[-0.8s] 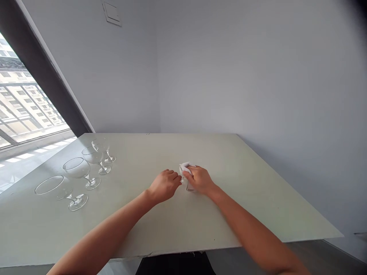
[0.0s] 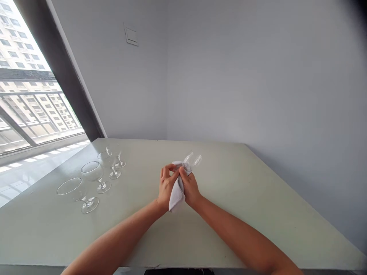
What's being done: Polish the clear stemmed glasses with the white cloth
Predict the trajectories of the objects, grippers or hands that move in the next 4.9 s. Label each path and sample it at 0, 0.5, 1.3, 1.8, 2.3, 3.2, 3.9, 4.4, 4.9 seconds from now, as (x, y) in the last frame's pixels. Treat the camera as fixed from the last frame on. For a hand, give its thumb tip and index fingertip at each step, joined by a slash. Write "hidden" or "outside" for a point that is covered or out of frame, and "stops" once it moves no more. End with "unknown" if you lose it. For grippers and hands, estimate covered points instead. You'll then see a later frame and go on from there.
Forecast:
white cloth: (177, 191) (189, 198) (172, 186) (180, 186) (175, 196) (178, 204) (182, 203) (181, 202) (178, 203)
small clear stemmed glass: (190, 163) (176, 168) (162, 168) (167, 165) (163, 167) (168, 164) (239, 154) (242, 151) (243, 150)
left hand: (180, 177)/(183, 171) (178, 171)/(179, 163) (168, 165)/(161, 164) (169, 163)/(169, 165) (172, 166)/(159, 159) (175, 169)/(163, 160) (190, 189)/(191, 183) (186, 188)/(186, 176) (177, 178)/(175, 171)
right hand: (182, 168)/(174, 169) (180, 172)/(172, 179) (175, 185)/(171, 185) (179, 176)/(177, 173) (184, 169)/(171, 179) (181, 174)/(180, 169) (234, 159)/(233, 160) (237, 155)/(240, 156) (185, 186)/(186, 184)

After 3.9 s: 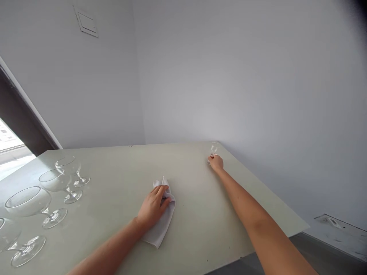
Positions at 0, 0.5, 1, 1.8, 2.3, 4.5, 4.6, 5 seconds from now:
white cloth: (161, 215) (161, 214) (158, 216) (178, 202) (184, 195) (168, 190) (170, 191) (174, 187)
clear stemmed glass: (74, 169) (74, 169) (74, 169) (72, 174) (87, 172) (170, 177) (173, 178) (178, 170)
left hand: (169, 198)/(170, 190) (165, 197)/(165, 184) (155, 187)/(152, 180) (90, 173)/(70, 177) (99, 169)/(94, 170) (170, 205)/(175, 196) (169, 203)/(175, 191) (157, 187)/(161, 183)
right hand: (210, 158)/(209, 159) (213, 154)/(215, 154) (164, 195)/(165, 193) (168, 194)/(166, 197) (171, 195)/(171, 187) (172, 189)/(169, 183) (171, 190)/(166, 187) (178, 181)/(171, 183)

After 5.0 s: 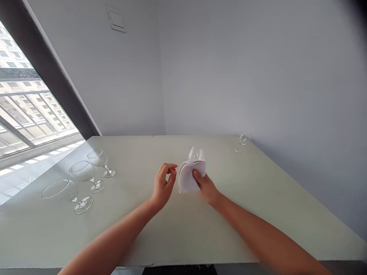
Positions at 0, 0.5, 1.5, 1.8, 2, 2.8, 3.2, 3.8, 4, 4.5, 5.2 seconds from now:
white cloth: (190, 176) (184, 198) (185, 192) (195, 186) (187, 184) (187, 186) (187, 194) (187, 199) (184, 196) (188, 194) (193, 168)
clear stemmed glass: (196, 159) (179, 171) (177, 169) (173, 166) (176, 169) (187, 176) (183, 190) (182, 193) (185, 187) (181, 191) (178, 188)
left hand: (174, 173)/(178, 169) (185, 180)/(187, 176) (176, 174)/(174, 166) (170, 171)/(169, 161) (172, 172)/(172, 163) (176, 176)/(183, 167) (175, 194)/(177, 197) (174, 195)/(167, 199) (174, 188)/(175, 186) (174, 195)/(173, 197) (170, 184)/(179, 197)
right hand: (195, 170)/(188, 172) (180, 193)/(182, 195) (190, 172)/(190, 179) (200, 167)/(202, 167) (191, 169)/(189, 169) (189, 182)/(186, 185) (187, 206)/(187, 208) (185, 212)/(184, 210) (188, 191)/(186, 194) (188, 210)/(185, 211) (202, 176)/(189, 177)

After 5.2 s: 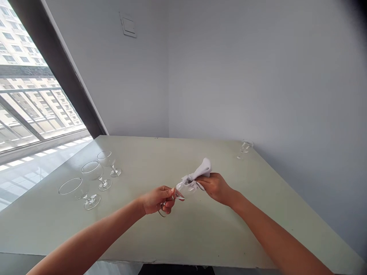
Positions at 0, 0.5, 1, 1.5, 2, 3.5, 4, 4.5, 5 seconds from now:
white cloth: (196, 174) (193, 181) (193, 182) (196, 190) (191, 197) (182, 197) (186, 209) stops
clear stemmed glass: (181, 192) (182, 187) (189, 175) (187, 174) (183, 170) (169, 156) (173, 162) (185, 164) (228, 153)
left hand: (174, 188)/(181, 201) (179, 189)/(175, 199) (184, 180)/(187, 180) (189, 182)/(186, 168) (186, 176)/(185, 168) (179, 159)/(174, 152) (181, 165)/(173, 156) (188, 168)/(177, 156) (179, 187)/(181, 177)
right hand: (204, 182)/(192, 182) (188, 195)/(179, 183) (204, 165)/(196, 173) (193, 174)/(189, 181) (185, 181)/(184, 186) (188, 169)/(185, 170) (183, 190)/(183, 191) (184, 177)/(183, 177) (221, 160)/(219, 161)

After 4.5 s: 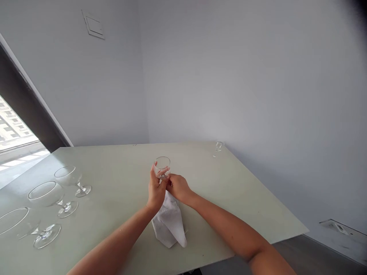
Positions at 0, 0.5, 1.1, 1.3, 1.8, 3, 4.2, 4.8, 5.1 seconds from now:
white cloth: (169, 221) (169, 221) (169, 221) (169, 221) (167, 220) (172, 199) (160, 177) (170, 166) (179, 174)
clear stemmed glass: (163, 170) (205, 154) (207, 150) stops
clear stemmed glass: (72, 180) (72, 180) (72, 180) (72, 180) (72, 180) (104, 171) (162, 180) (157, 180) (164, 179)
left hand: (168, 174)/(156, 163) (161, 195)/(163, 184) (159, 193)/(164, 188) (156, 192)/(160, 187) (119, 182)/(110, 177) (112, 174)/(114, 174) (164, 184)/(169, 190) (160, 183)/(159, 190) (163, 188)/(164, 188)
right hand: (165, 184)/(164, 184) (200, 161)/(199, 163) (205, 156)/(204, 156) (206, 157)/(208, 156) (168, 189)/(171, 190) (178, 175)/(177, 173) (169, 163)/(161, 176) (163, 182)/(156, 177) (164, 173)/(168, 180)

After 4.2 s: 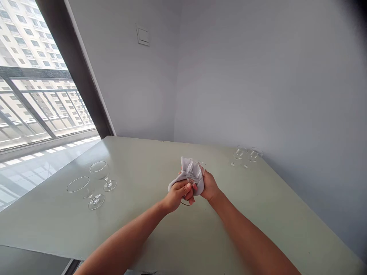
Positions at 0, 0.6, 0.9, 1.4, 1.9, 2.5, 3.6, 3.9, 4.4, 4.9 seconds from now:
white cloth: (188, 176) (200, 167) (208, 177) (209, 188) (188, 191) (193, 184) (194, 198) (198, 202) (193, 203) (194, 201)
clear stemmed glass: (190, 179) (185, 178) (190, 178) (195, 175) (182, 165) (182, 165) (196, 186) (194, 190) (193, 186) (196, 185)
left hand: (190, 183)/(194, 191) (185, 181)/(184, 188) (188, 187)/(188, 187) (188, 186)/(190, 180) (175, 173)/(174, 169) (175, 173)/(176, 169) (187, 186)/(190, 181) (187, 194)/(182, 199) (184, 190)/(184, 187) (183, 187)/(190, 182)
right hand: (197, 163)/(187, 174) (190, 181)/(183, 175) (191, 173)/(194, 181) (204, 168)/(195, 168) (191, 172)/(188, 177) (195, 172)/(189, 168) (202, 189)/(199, 191) (201, 210)/(197, 207) (199, 197)/(198, 199) (201, 199)/(200, 197)

